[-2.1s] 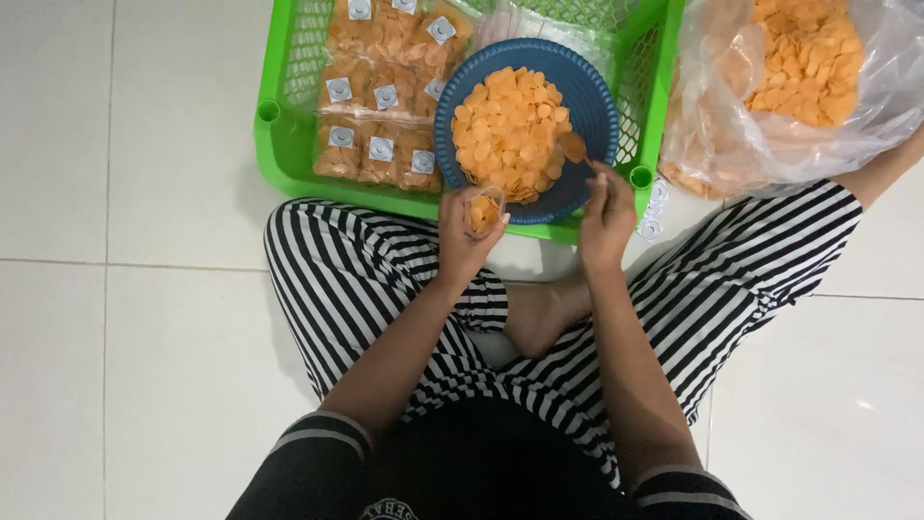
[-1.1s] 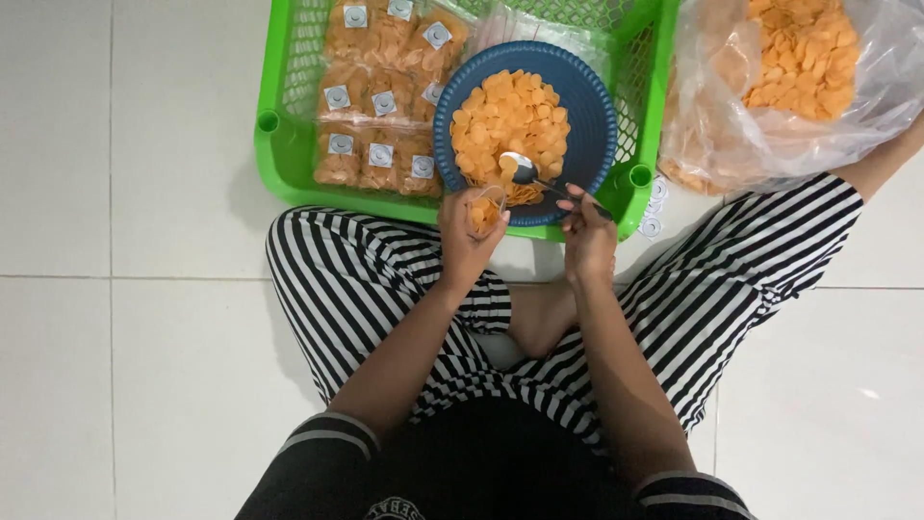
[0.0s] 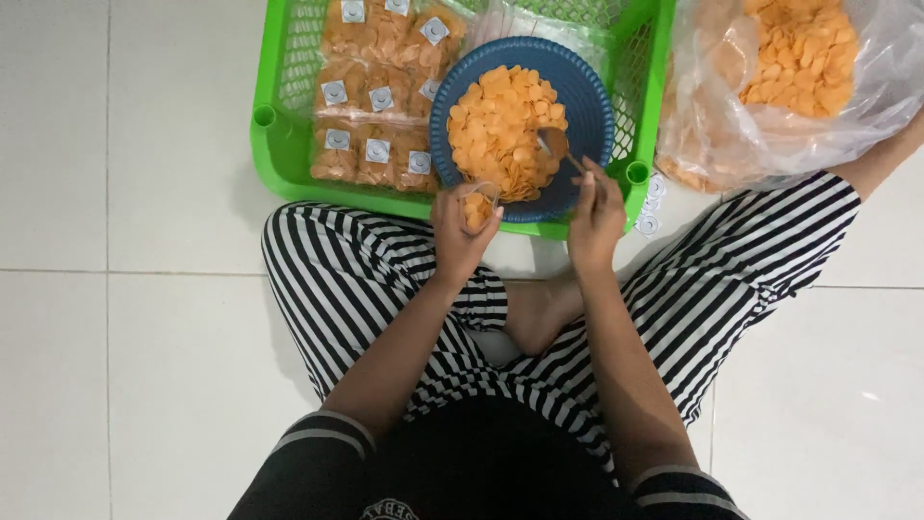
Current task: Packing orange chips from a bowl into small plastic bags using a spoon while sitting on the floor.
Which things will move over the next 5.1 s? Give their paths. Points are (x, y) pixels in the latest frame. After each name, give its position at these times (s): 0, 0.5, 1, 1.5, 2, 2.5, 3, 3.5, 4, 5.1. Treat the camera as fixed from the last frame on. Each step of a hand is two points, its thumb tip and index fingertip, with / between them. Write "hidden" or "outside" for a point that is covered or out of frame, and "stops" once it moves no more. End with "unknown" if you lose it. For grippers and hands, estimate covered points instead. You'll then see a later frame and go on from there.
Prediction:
metal spoon: (572, 160) (547, 185) (557, 179) (545, 201) (572, 173) (548, 191) (565, 180) (568, 179) (545, 195) (553, 196)
right hand: (590, 177)/(581, 166) (580, 194)/(560, 185) (606, 195)/(586, 185) (600, 211)/(574, 210) (599, 189)/(577, 187) (564, 196)/(545, 202) (606, 195)/(589, 185) (611, 196)/(595, 183) (602, 214)/(581, 201) (581, 201)/(562, 193)

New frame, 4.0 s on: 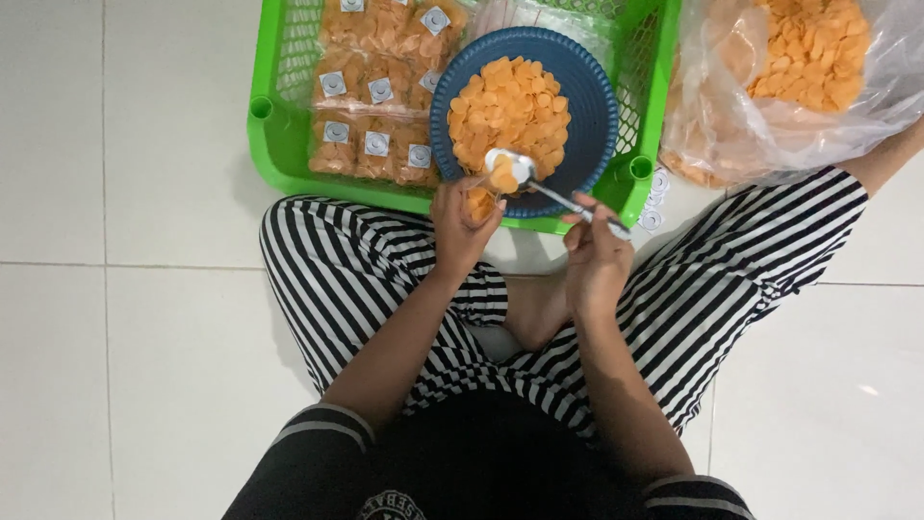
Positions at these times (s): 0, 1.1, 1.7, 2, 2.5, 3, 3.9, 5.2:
metal spoon: (544, 191) (553, 191) (563, 178) (566, 178) (541, 196) (542, 196) (554, 188) (554, 188)
small labeled plastic bag of chips: (481, 202) (478, 203) (479, 203) (479, 203) (480, 201) (482, 196) (502, 214) (536, 241)
left hand: (504, 205)/(478, 179) (502, 203)/(479, 176) (502, 204)/(475, 178) (503, 203)/(476, 178) (501, 202)/(477, 178) (503, 196)/(480, 175) (521, 210)/(511, 186) (544, 217)/(539, 200)
right hand: (602, 210)/(580, 197) (581, 197)/(562, 189) (610, 196)/(590, 181) (615, 193)/(590, 183) (597, 211)/(572, 199) (590, 214)/(563, 202) (556, 209)/(579, 199) (555, 216)/(568, 197)

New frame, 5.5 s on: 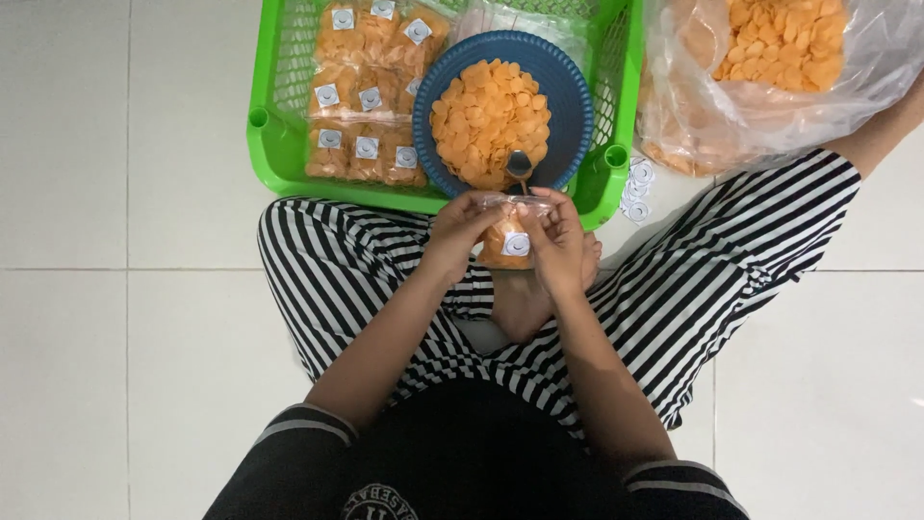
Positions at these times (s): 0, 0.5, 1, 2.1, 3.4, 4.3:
small labeled plastic bag of chips: (510, 233) (505, 234) (506, 230) (503, 211) (491, 220) (483, 219)
left hand: (510, 206)/(503, 196) (502, 210)/(498, 192) (508, 208)/(507, 189) (508, 170)/(506, 171) (490, 186)/(495, 188) (471, 190)/(489, 175)
right hand: (521, 207)/(536, 186) (512, 215)/(529, 188) (518, 211)/(526, 198) (516, 180)/(534, 167) (491, 166)/(497, 165) (508, 190)/(509, 183)

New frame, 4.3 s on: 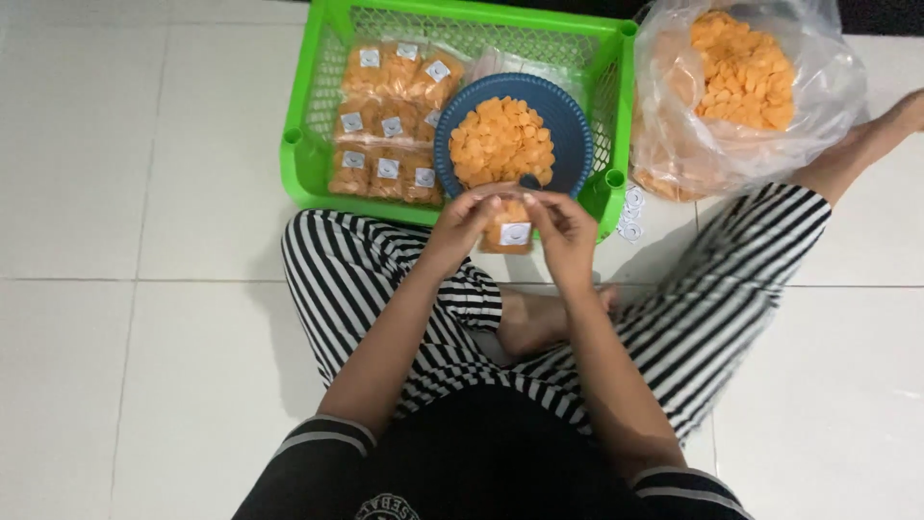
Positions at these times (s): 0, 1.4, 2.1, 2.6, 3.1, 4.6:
small labeled plastic bag of chips: (507, 222) (529, 181) (513, 173) (503, 176) (507, 180) (508, 167)
left hand: (501, 193)/(514, 183) (510, 161)/(506, 139) (502, 146)/(506, 141) (498, 154)/(499, 153) (505, 166)/(508, 159) (515, 187)/(507, 158)
right hand: (528, 199)/(529, 192) (561, 137)/(563, 135) (534, 157)/(534, 154) (524, 164)/(522, 162) (526, 168)/(526, 166) (543, 154)/(542, 155)

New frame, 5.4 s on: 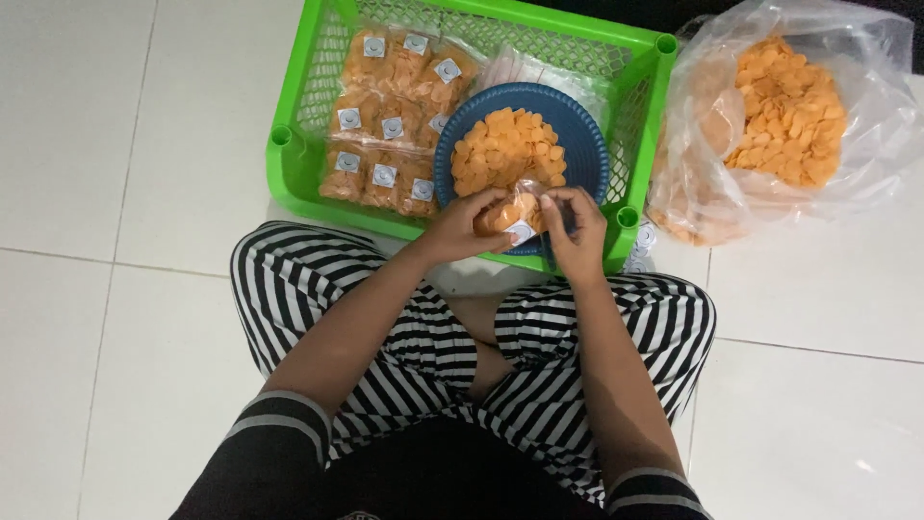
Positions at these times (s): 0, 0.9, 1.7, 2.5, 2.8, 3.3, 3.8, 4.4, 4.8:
small labeled plastic bag of chips: (514, 214) (508, 227) (502, 220) (491, 194) (438, 161) (371, 76) (369, 64) stops
left hand: (518, 241)/(511, 200) (509, 211)/(512, 205) (493, 183)/(494, 185) (452, 146)/(463, 161) (388, 102)/(390, 103) (408, 92)/(395, 70) (405, 105)/(406, 84) (415, 102)/(422, 89) (426, 107)/(434, 95)
right hand: (549, 192)/(545, 198) (523, 213)/(522, 215) (535, 202)/(550, 190) (488, 214)/(482, 197) (421, 177)/(423, 175) (392, 129)/(394, 121) (411, 116)/(415, 99) (585, 114)/(592, 90) (606, 106)/(609, 109)

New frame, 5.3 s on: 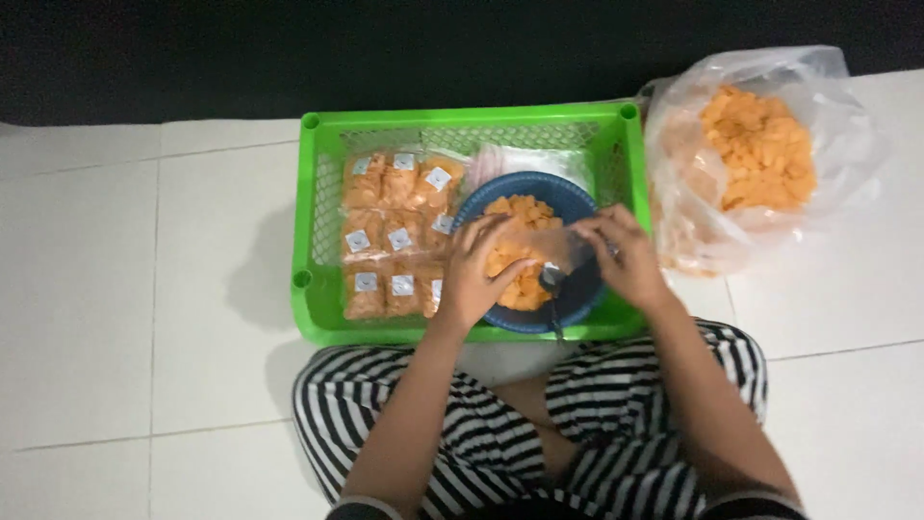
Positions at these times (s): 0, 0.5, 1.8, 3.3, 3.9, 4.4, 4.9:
metal spoon: (554, 300) (554, 300) (554, 300) (554, 300) (564, 297) (587, 246) (587, 257)
small clear plastic bag: (546, 246) (554, 291) (520, 286) (526, 293) (512, 282) (516, 278) (508, 272)
left hand: (530, 258)/(515, 216) (533, 305)/(530, 298) (541, 294)/(534, 294) (544, 301)/(526, 277) (541, 292)/(497, 259) (541, 287)/(507, 249) (528, 282)/(494, 246)
right hand: (585, 232)/(574, 225) (589, 274)/(587, 263) (550, 303)/(558, 267) (552, 286)/(544, 277) (551, 327)/(546, 318) (601, 244)/(595, 245) (621, 245)/(594, 253)

